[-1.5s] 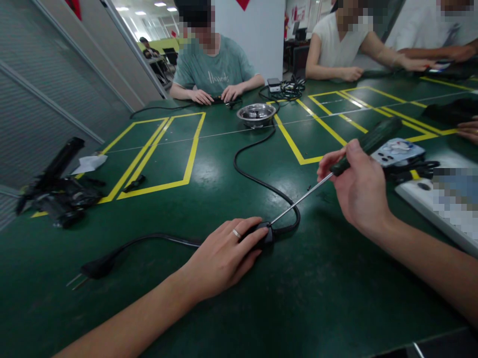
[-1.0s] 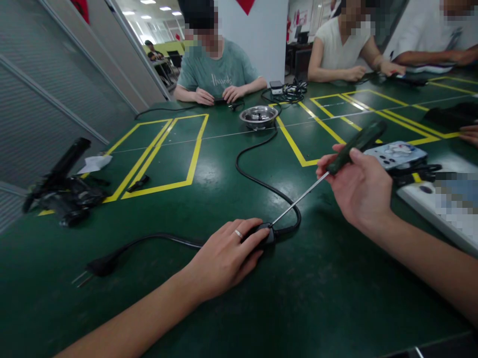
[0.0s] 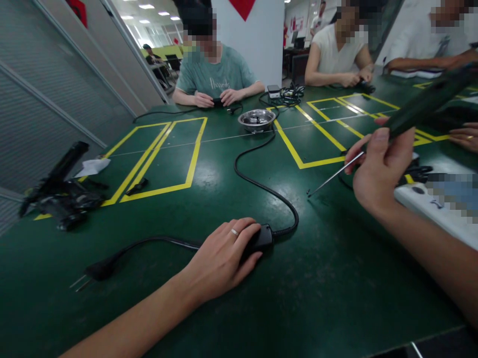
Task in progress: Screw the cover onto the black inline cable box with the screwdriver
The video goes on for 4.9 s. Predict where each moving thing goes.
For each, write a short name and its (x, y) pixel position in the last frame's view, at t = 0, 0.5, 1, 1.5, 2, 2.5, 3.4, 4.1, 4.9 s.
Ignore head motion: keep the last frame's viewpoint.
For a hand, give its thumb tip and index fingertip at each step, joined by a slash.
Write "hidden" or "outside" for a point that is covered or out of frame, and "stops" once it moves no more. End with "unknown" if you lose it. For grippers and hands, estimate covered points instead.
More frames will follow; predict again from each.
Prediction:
green-handled screwdriver: (370, 147) (367, 149) (312, 185) (310, 186) (310, 185) (315, 183) (308, 190) stops
black plastic box base shell: (255, 248) (252, 248) (258, 241) stops
small black screw: (308, 194) (292, 202) (240, 239) (237, 239) (241, 239) (243, 235) (240, 240) hidden hidden
left hand: (258, 253)/(262, 228) (231, 266)/(236, 231) (241, 255)/(243, 227) (236, 246)/(242, 235) (235, 243)/(243, 239) (237, 245)/(241, 241) (242, 249)/(249, 229) stops
right hand: (381, 128)/(379, 124) (386, 126)/(375, 128) (326, 166)/(315, 175) (322, 171)/(313, 177) (320, 170)/(314, 176) (329, 166)/(318, 172) (320, 181)/(313, 175) (319, 182)/(311, 174) (313, 181)/(310, 189)

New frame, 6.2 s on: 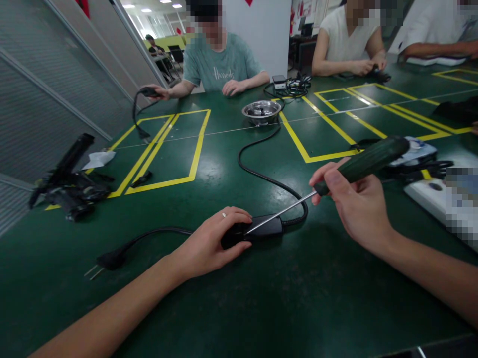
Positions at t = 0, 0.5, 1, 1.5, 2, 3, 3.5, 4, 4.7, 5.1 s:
green-handled screwdriver: (321, 188) (319, 186) (319, 185) (310, 193) (321, 185) (334, 198) (338, 195) stops
black power cable with inline circuit board: (262, 228) (262, 228) (262, 228) (262, 228) (262, 229) (262, 229) (257, 227) (206, 189) (177, 177) (173, 179)
black plastic box cover: (263, 225) (263, 225) (263, 225) (263, 225) (263, 226) (263, 226) (257, 224) (206, 185) (176, 172) (245, 210)
black plastic box base shell: (264, 234) (263, 235) (264, 234) (263, 235) (263, 236) (264, 236) (259, 234) (207, 194) (179, 182) (174, 184)
left hand: (247, 244)/(253, 223) (247, 244)/(253, 223) (246, 245)/(253, 224) (246, 244)/(253, 223) (246, 244)/(253, 223) (251, 248)/(255, 222) (247, 241)/(253, 218) (201, 200)/(201, 179) (184, 186)/(178, 175) (249, 226)/(241, 211)
right hand: (324, 174)/(322, 181) (328, 172)/(321, 177) (330, 176)/(327, 164) (312, 172)/(306, 173) (307, 172)/(309, 170) (320, 181)/(331, 180) unknown

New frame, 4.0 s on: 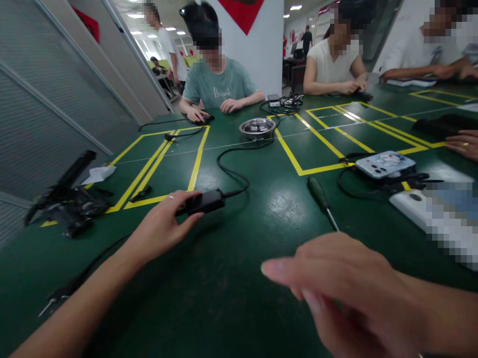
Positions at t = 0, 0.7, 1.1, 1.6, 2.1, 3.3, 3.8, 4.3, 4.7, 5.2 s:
black power cable with inline circuit board: (205, 204) (178, 193) (176, 197) (176, 196) (173, 199) (154, 189) (206, 206) (249, 241) (255, 248) (256, 249)
black plastic box cover: (205, 200) (177, 189) (240, 224) (294, 178) (312, 173) (296, 182) stops
black plastic box base shell: (206, 209) (179, 198) (176, 201) (177, 200) (174, 204) (234, 206) (259, 254) stops
left hand: (200, 214)/(200, 194) (183, 201)/(178, 190) (245, 239)/(238, 224) (175, 202)/(162, 192) (176, 205)/(169, 194) (167, 191)/(148, 187) (211, 213)/(200, 202) (249, 260)/(243, 234) (251, 268)/(255, 240) (248, 268)/(256, 244)
right hand: (307, 298)/(271, 274) (249, 240)/(240, 215) (248, 232)/(244, 216) (302, 166)/(294, 171) (320, 161)/(305, 159) (239, 212)/(236, 210) (272, 270)/(263, 258) (277, 237)/(266, 228) (280, 245)/(276, 241) (281, 247)/(279, 246)

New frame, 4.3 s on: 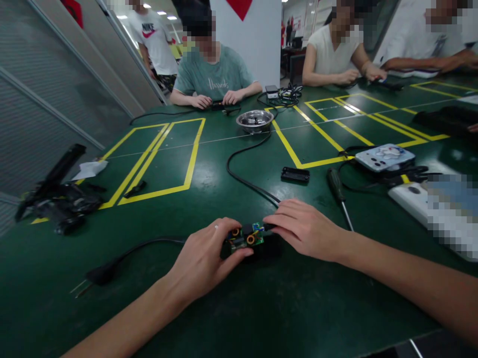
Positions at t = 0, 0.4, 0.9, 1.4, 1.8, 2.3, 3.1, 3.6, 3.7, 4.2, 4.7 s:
black power cable with inline circuit board: (247, 236) (254, 243) stops
black plastic box cover: (295, 175) (295, 175) (295, 175) (295, 175) (295, 175) (296, 180) (303, 160) (280, 214) (278, 220) (274, 223) (251, 243)
left hand: (247, 254)/(241, 229) (250, 261)/(254, 234) (247, 262)/(254, 238) (229, 252)/(230, 254) stops
right hand: (276, 231)/(265, 222) (279, 239)/(274, 235) (280, 240)/(278, 240) (278, 241)/(276, 241) (282, 221)/(281, 218) (302, 185)/(296, 179) (308, 169)/(312, 149) (286, 223)/(270, 192) (283, 231)/(265, 200) (278, 238)/(259, 203) (265, 255)/(253, 240)

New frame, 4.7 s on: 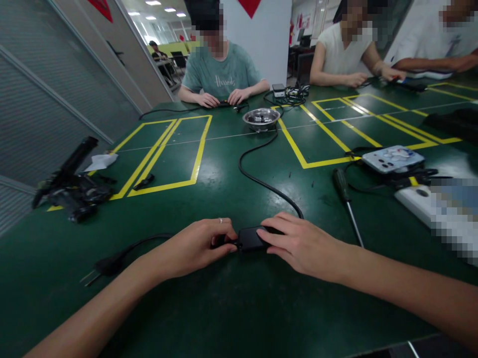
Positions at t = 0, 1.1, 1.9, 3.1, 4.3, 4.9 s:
green-handled screwdriver: (347, 200) (347, 195) (357, 159) (351, 170) (343, 172) (342, 172)
black power cable with inline circuit board: (257, 241) (260, 242) (261, 243) (256, 227) stops
black plastic box cover: (256, 238) (264, 238) hidden (257, 223) stops
small black screw: (290, 176) (290, 176) (294, 180) (270, 210) (270, 216) (270, 216)
left hand: (236, 248)/(236, 247) (284, 264)/(277, 215) (273, 253)/(281, 239) (263, 236)/(270, 222) stops
right hand: (270, 250)/(258, 235) (332, 181)/(342, 182) (342, 153)/(355, 143) (341, 160)/(346, 161) (334, 163)/(332, 164) (338, 158)/(333, 169)

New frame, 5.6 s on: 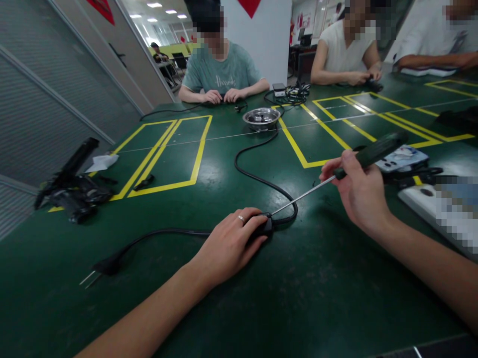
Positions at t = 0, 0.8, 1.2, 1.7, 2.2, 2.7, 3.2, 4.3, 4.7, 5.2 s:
green-handled screwdriver: (341, 173) (356, 164) (390, 152) (383, 158) (380, 156) (350, 167) (316, 184) (315, 187) (314, 191) (311, 189)
small black screw: (313, 183) (313, 183) (313, 183) (313, 183) (314, 185) (266, 207) (241, 223) (242, 230) (243, 228) hidden
left hand: (263, 237)/(269, 220) (263, 238)/(270, 219) (251, 240)/(250, 214) (236, 237)/(243, 228) (238, 239)/(243, 229) (241, 233)/(247, 224) (238, 220)/(246, 224) (241, 221)/(245, 227) stops
right hand: (345, 153)/(338, 162) (358, 143)/(358, 149) (395, 132)/(405, 134) (383, 138)/(393, 139) (382, 139)/(391, 139) (360, 146)/(352, 153) (323, 173)/(313, 180) (322, 176)/(316, 176) (321, 180)/(315, 176) (324, 181)/(315, 167)

